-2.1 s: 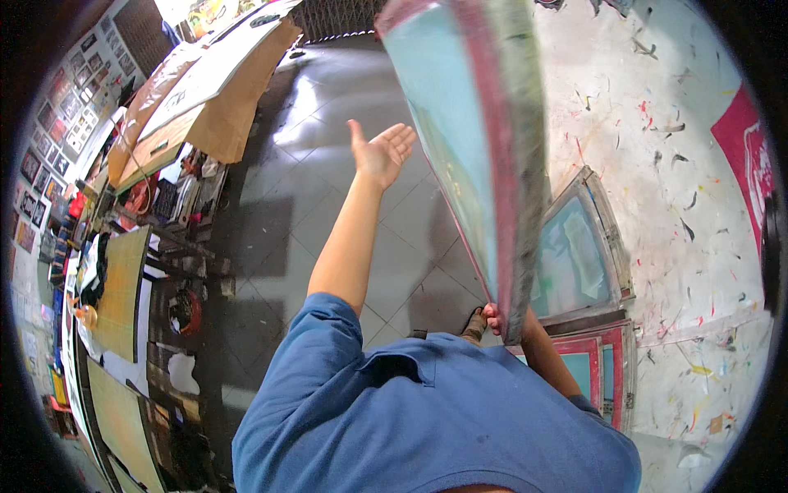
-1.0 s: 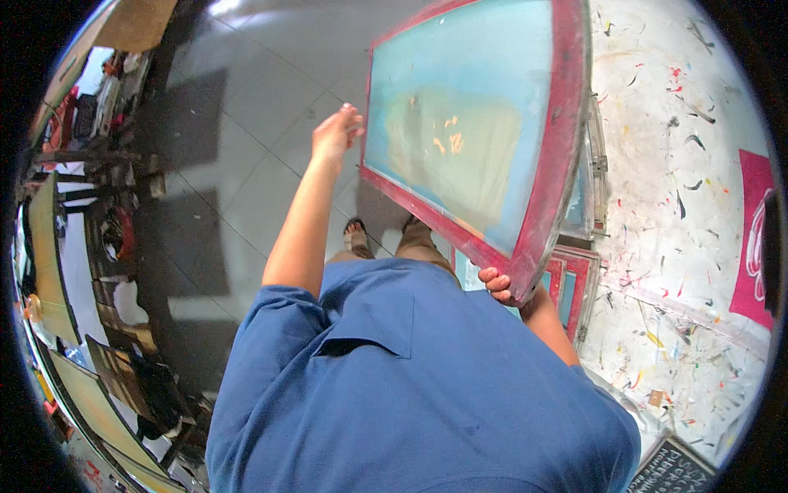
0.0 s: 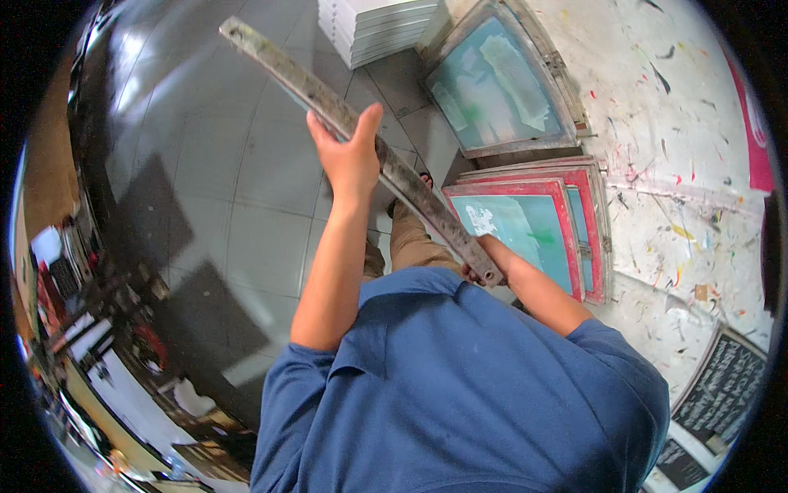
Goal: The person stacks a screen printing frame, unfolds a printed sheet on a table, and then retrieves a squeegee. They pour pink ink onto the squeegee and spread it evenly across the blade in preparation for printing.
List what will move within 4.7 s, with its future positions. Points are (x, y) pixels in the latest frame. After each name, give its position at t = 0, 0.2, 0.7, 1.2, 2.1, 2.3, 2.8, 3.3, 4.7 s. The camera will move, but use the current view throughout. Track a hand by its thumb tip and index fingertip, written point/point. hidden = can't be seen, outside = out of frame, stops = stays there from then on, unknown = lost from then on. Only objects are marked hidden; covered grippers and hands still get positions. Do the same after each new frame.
red-edged screen printing frame with blue mesh: (376, 154) (391, 154) (433, 119) (450, 104) (462, 95) (463, 96) (462, 95) (462, 98) (482, 88)
left hand: (381, 105)/(332, 97) (416, 109)/(378, 89) (480, 88)/(462, 65) (487, 66)/(478, 55) (498, 60)/(483, 47) (501, 60)/(486, 49) (490, 63)/(479, 50) (496, 67)/(472, 52) (503, 37)/(474, 53)
right hand: (466, 236)/(457, 249) (467, 244)/(457, 249) (504, 206)/(497, 216) (530, 165)/(523, 170) (537, 143)/(531, 152) (538, 145)/(532, 152) (538, 142)/(534, 149) (537, 148)/(531, 154) (537, 203)/(518, 210)

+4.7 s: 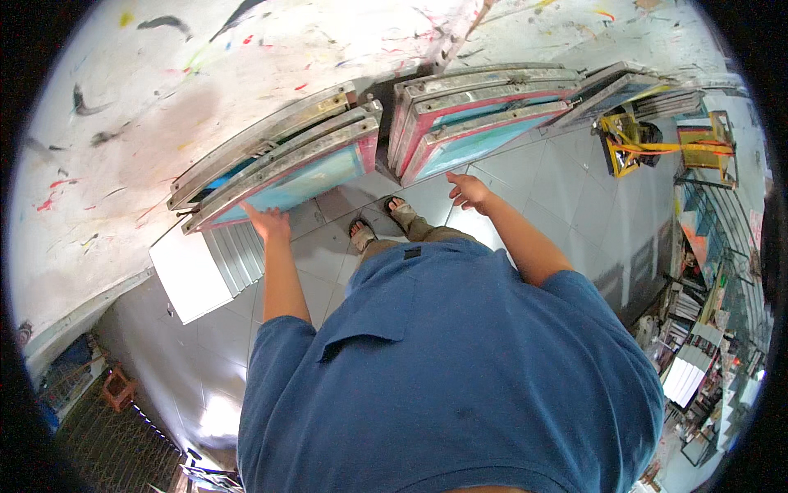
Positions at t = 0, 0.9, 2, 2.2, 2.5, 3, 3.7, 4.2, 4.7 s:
left hand: (240, 203)/(262, 209) (384, 365)/(386, 369) (391, 407)/(399, 402) (370, 436)/(372, 433) (365, 466)/(368, 466) outside stops
right hand: (447, 173)/(448, 182) (372, 207)/(374, 202) (269, 317)/(266, 312) (244, 354)/(242, 350) (270, 466)/(270, 463) outside outside outside outside

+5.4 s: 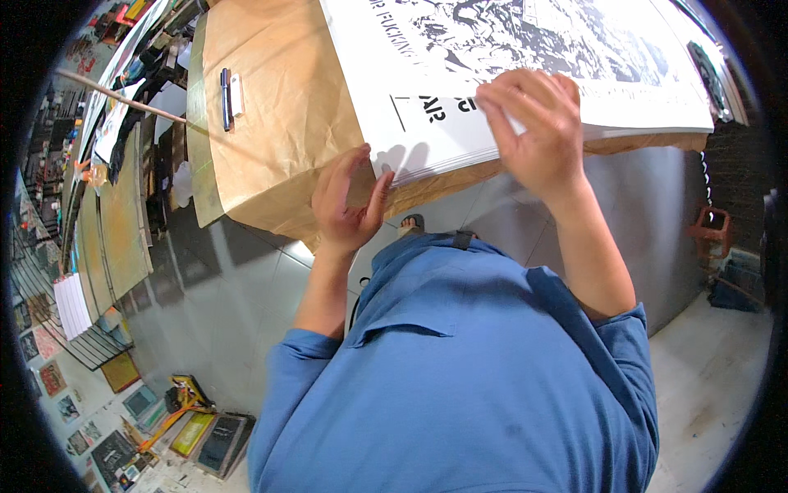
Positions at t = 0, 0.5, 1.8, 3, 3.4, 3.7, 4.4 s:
large printed poster sheets: (517, 49) (506, 25) (516, 48) outside outside (516, 4) (506, 27)
left hand: (388, 173)/(369, 151) (401, 176)/(394, 161) (404, 119)/(393, 109) (397, 93)/(394, 87) (407, 70)/(411, 69) (399, 174)/(397, 164) (378, 195)/(368, 177)
right hand: (489, 101)/(487, 97) (496, 67)/(491, 61) (462, 119)/(465, 98) outside outside (489, 73)/(488, 64) (582, 164)/(583, 164)

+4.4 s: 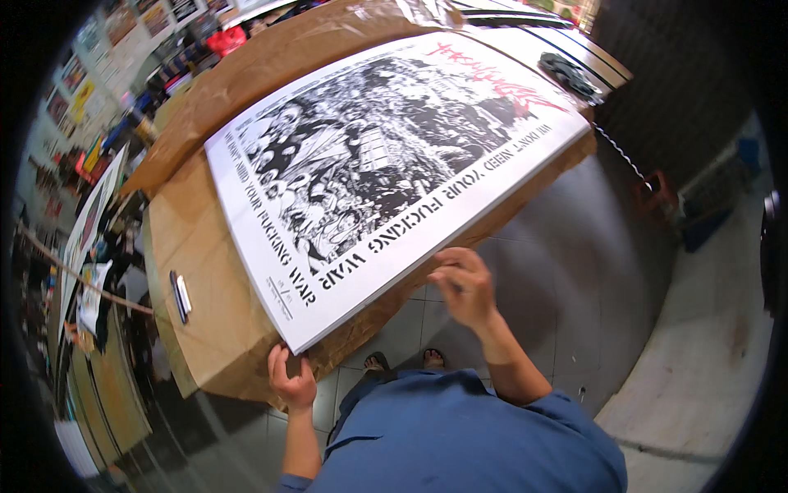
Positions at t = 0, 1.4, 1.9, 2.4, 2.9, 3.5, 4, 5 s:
left hand: (301, 359)/(287, 349) (289, 428)/(284, 424) (304, 389)/(300, 383) (302, 388)/(300, 381) (323, 434)/(322, 434) outside outside outside
right hand: (436, 277)/(439, 275) (414, 238)/(402, 225) (427, 210)/(405, 198) (407, 225)/(404, 223) (300, 340)/(289, 334) outside (192, 478)/(187, 470) (123, 483)/(118, 478)

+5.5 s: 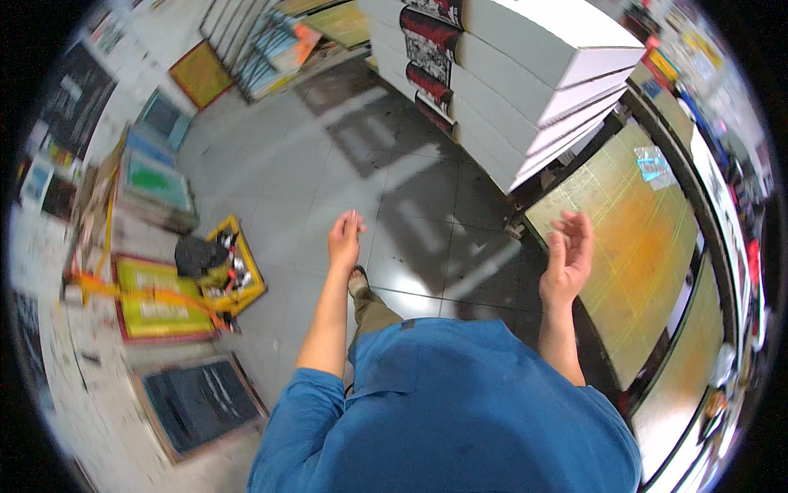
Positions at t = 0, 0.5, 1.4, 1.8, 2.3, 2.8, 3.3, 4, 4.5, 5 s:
stack of white boxes with red and black labels: (505, 80) (468, 67) (490, 77) (488, 72) (495, 72) (498, 78) (504, 68) (511, 72) stops
left hand: (354, 213)/(358, 214) (382, 56)/(379, 45) (394, 62)/(394, 53) (390, 47)/(389, 35) (393, 38)/(391, 28) (390, 39)/(387, 31) (379, 16)/(381, 8) (386, 21)/(385, 11) (379, 19)/(381, 10) outside
right hand: (555, 235)/(579, 211) (528, 161)/(560, 160) (529, 161)/(559, 166) (536, 162)/(581, 174) (533, 142)/(566, 146) (532, 145)/(563, 150) (551, 121)/(589, 126) (553, 127)/(589, 134) (555, 131)/(593, 131) (568, 104)/(605, 110)

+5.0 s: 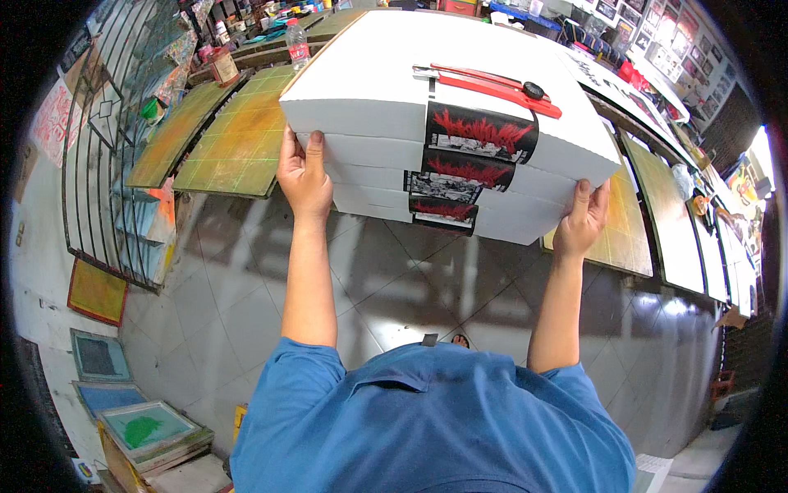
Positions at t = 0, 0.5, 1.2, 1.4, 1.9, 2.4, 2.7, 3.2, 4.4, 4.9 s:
left hand: (318, 133)/(304, 114) (321, 132)/(298, 114) (235, 370)/(242, 372) (224, 371)/(232, 373) (200, 324)/(205, 325) (177, 352)/(180, 357) (138, 280)/(139, 284) (144, 225)/(146, 228) (185, 115)/(186, 118) (207, 85)/(209, 88)
right hand: (584, 180)/(597, 162) (585, 178)/(594, 161) (315, 290)/(310, 284) (272, 264)/(265, 258) (178, 226)/(177, 222) (150, 232)/(153, 230) (176, 216)/(181, 213) (179, 203)/(185, 206) (202, 113)/(208, 113) (230, 85)/(236, 86)

